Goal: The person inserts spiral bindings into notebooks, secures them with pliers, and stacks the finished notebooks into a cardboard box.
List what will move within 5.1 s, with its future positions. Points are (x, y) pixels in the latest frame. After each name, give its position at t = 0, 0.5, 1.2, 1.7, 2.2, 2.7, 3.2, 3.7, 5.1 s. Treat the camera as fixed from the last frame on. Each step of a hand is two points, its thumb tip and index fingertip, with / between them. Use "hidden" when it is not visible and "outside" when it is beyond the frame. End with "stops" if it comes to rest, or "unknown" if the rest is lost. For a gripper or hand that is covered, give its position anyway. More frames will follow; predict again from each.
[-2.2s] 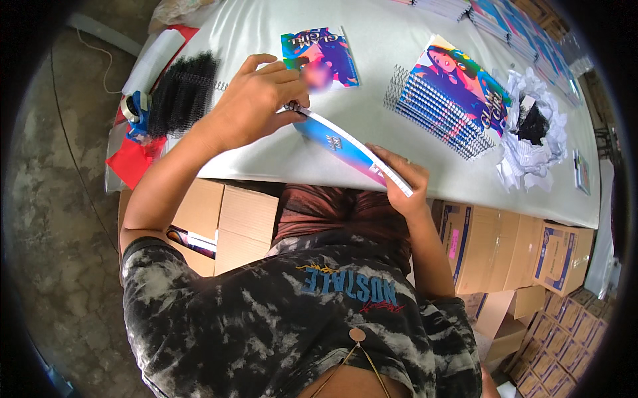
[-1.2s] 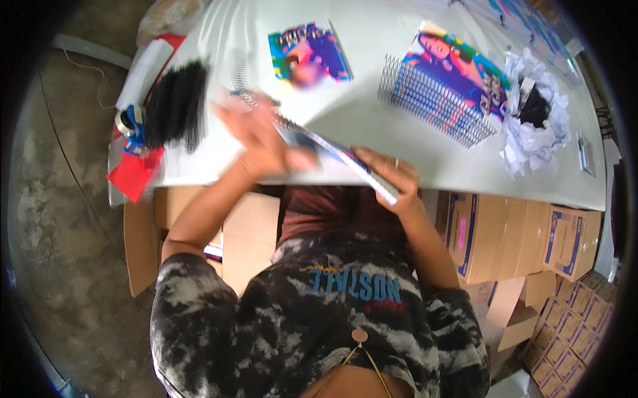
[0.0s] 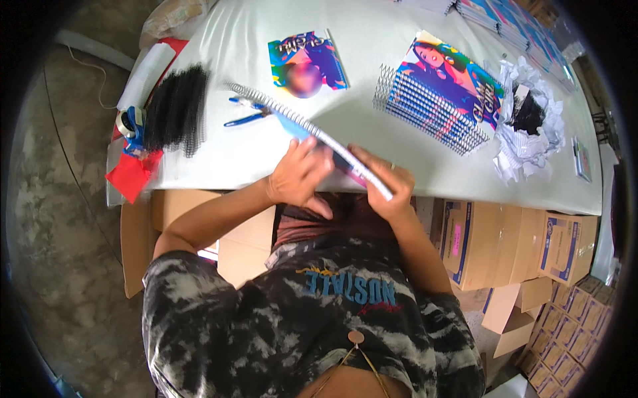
Glam Girl notebook: (332, 147) (324, 160) (339, 159) (345, 171) (320, 132) (346, 174) (324, 123) (356, 186) (388, 176)
black spiral coil: (284, 111) (282, 110) (279, 108) (290, 108) (302, 108) (256, 105) (326, 109) (367, 143) (423, 162)
left hand: (326, 217)/(327, 156) (334, 190)/(303, 118) (346, 222)/(340, 140) (355, 196)/(335, 117) (345, 237)/(350, 162) (362, 194)/(351, 115) (364, 228)/(360, 164) (347, 146)/(347, 139) (370, 166)/(372, 150)
right hand: (364, 165)/(358, 147) (353, 174)/(344, 154) (353, 171)/(347, 150) (349, 170)/(341, 149) (355, 162)/(352, 137) (341, 171)/(336, 147) (347, 162)/(355, 128) (364, 153)/(369, 135) (408, 161)/(417, 152)

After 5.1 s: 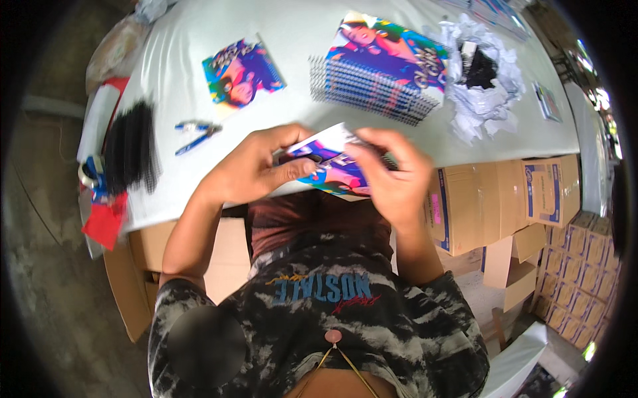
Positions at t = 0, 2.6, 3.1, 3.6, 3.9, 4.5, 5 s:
Glam Girl notebook: (334, 167) (390, 49) stops
Glam Girl notebook: (243, 73) (243, 73) (241, 77) (284, 171) (283, 159) (296, 136) (298, 136)
black spiral coil: (364, 144) (390, 11) (390, 11) (390, 11) (390, 11) (390, 11) hidden

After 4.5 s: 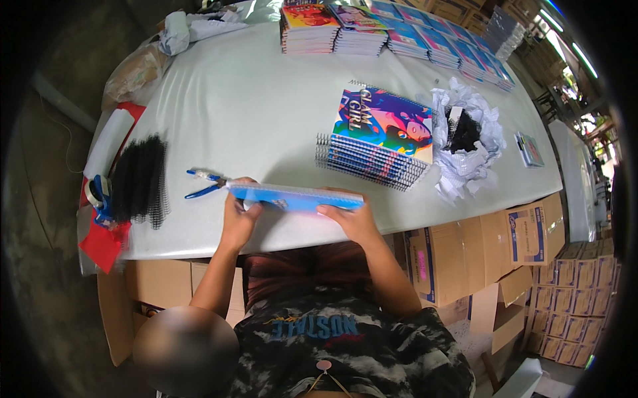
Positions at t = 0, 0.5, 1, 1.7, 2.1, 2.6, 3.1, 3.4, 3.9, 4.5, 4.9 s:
Glam Girl notebook: (295, 198) (297, 198) (301, 191) (302, 190) (305, 188) (304, 191) (300, 197) (302, 198) (298, 219) (290, 222) (283, 231)
black spiral coil: hidden hidden hidden (148, 168) (232, 169) (219, 169) (235, 174) (240, 175) (210, 163) (214, 195) (233, 216)
small bunch of black spiral coils: hidden (151, 166) (173, 178) (174, 193) stops
left hand: (258, 204)/(253, 186) (170, 171)/(157, 166) (174, 173)/(165, 176) (156, 164)/(153, 167) (229, 169)/(231, 178) (232, 171)/(232, 163) (235, 176)/(236, 162) (237, 179)/(238, 165) (267, 235)/(243, 189) (272, 254)/(243, 203) (248, 228)/(188, 179)
right hand: (318, 211)/(318, 196) (326, 209)/(321, 190) (330, 198)/(327, 182) (331, 198)/(330, 180) (332, 195)/(331, 178) (334, 200)/(329, 186) (327, 208)/(320, 196) (327, 212)/(320, 196) (319, 224)/(314, 207) (308, 232)/(304, 214) (302, 242)/(297, 224)

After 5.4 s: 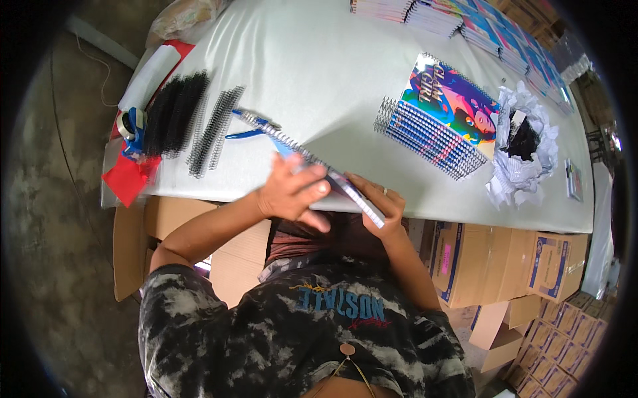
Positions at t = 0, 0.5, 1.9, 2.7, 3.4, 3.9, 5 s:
Glam Girl notebook: (334, 181) (334, 174) (337, 138) (338, 199) (457, 103) (452, 104) (418, 146)
stack of spiral notebooks: (436, 133) (436, 133) (436, 133) (436, 133) (432, 133) (427, 131) (401, 177)
black spiral coil: (287, 141) (266, 121) (330, 121) (365, 176) (433, 125) (429, 127) (391, 182)
left hand: (320, 233)/(319, 172) (342, 160)/(333, 138) (360, 238)/(353, 175) (334, 168)/(336, 159) (405, 84)/(391, 77) (401, 63)/(412, 86) (346, 123)/(345, 138)
right hand: (351, 193)/(352, 174) (350, 184)/(348, 162) (338, 185)/(349, 142) (345, 174)/(355, 165) (482, 146)/(495, 144) (498, 127)/(479, 115) (491, 138)/(478, 133)

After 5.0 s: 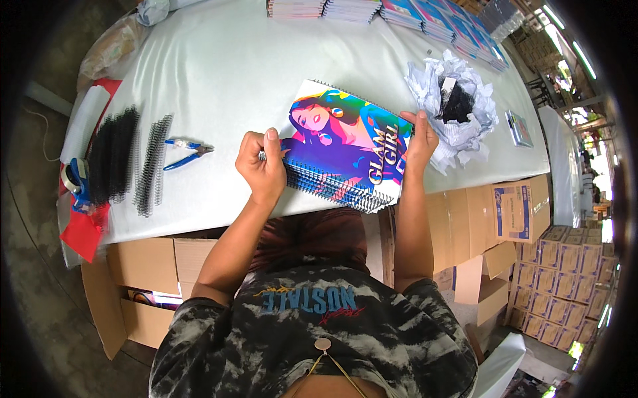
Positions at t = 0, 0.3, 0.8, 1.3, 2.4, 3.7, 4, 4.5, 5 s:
Glam Girl notebook: (347, 137) (341, 138) (346, 133) (355, 118) stops
blue-handled pliers: (187, 152) (187, 152) (187, 152) (185, 153) (266, 217) (279, 199) (277, 198) (277, 199) (275, 194)
black spiral coil: (329, 177) (322, 174) (328, 161) (317, 159) hidden hidden hidden hidden hidden
left hand: (273, 131)/(275, 146) (244, 151)/(260, 139) (247, 131)/(278, 144) (196, 159)/(185, 153) (260, 200)/(283, 195) (278, 180)/(300, 185) (272, 182)/(299, 192) (272, 179)/(302, 192) (272, 174)/(296, 190)
right hand: (421, 112)/(407, 111) (430, 163)/(424, 142) (400, 205)/(397, 175) (434, 198)/(470, 164) (281, 158)/(279, 146) (274, 149)/(271, 145) stops

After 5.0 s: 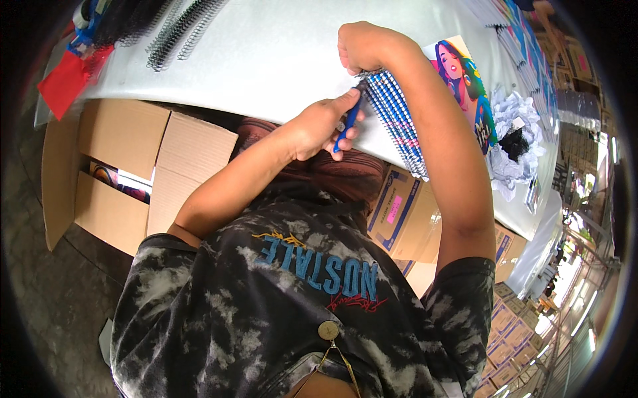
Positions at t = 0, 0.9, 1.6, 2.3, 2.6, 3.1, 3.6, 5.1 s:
blue-handled pliers: (349, 113) (361, 114) (368, 110) (376, 104) (379, 104) (380, 94) (371, 100) (369, 101)
left hand: (355, 90)/(363, 120) (360, 91)/(373, 126) (366, 81)/(380, 120) (376, 72)/(393, 113) (378, 71)/(397, 116) (375, 57)/(405, 107) (363, 65)/(391, 112) (366, 65)/(394, 116)
right hand: (359, 69)/(354, 61) (360, 64)/(367, 57) (357, 58)/(361, 53) (357, 43)/(359, 44) (355, 32)/(357, 36) (344, 29)/(350, 29) (346, 18)/(356, 25) (402, 82)/(392, 58)

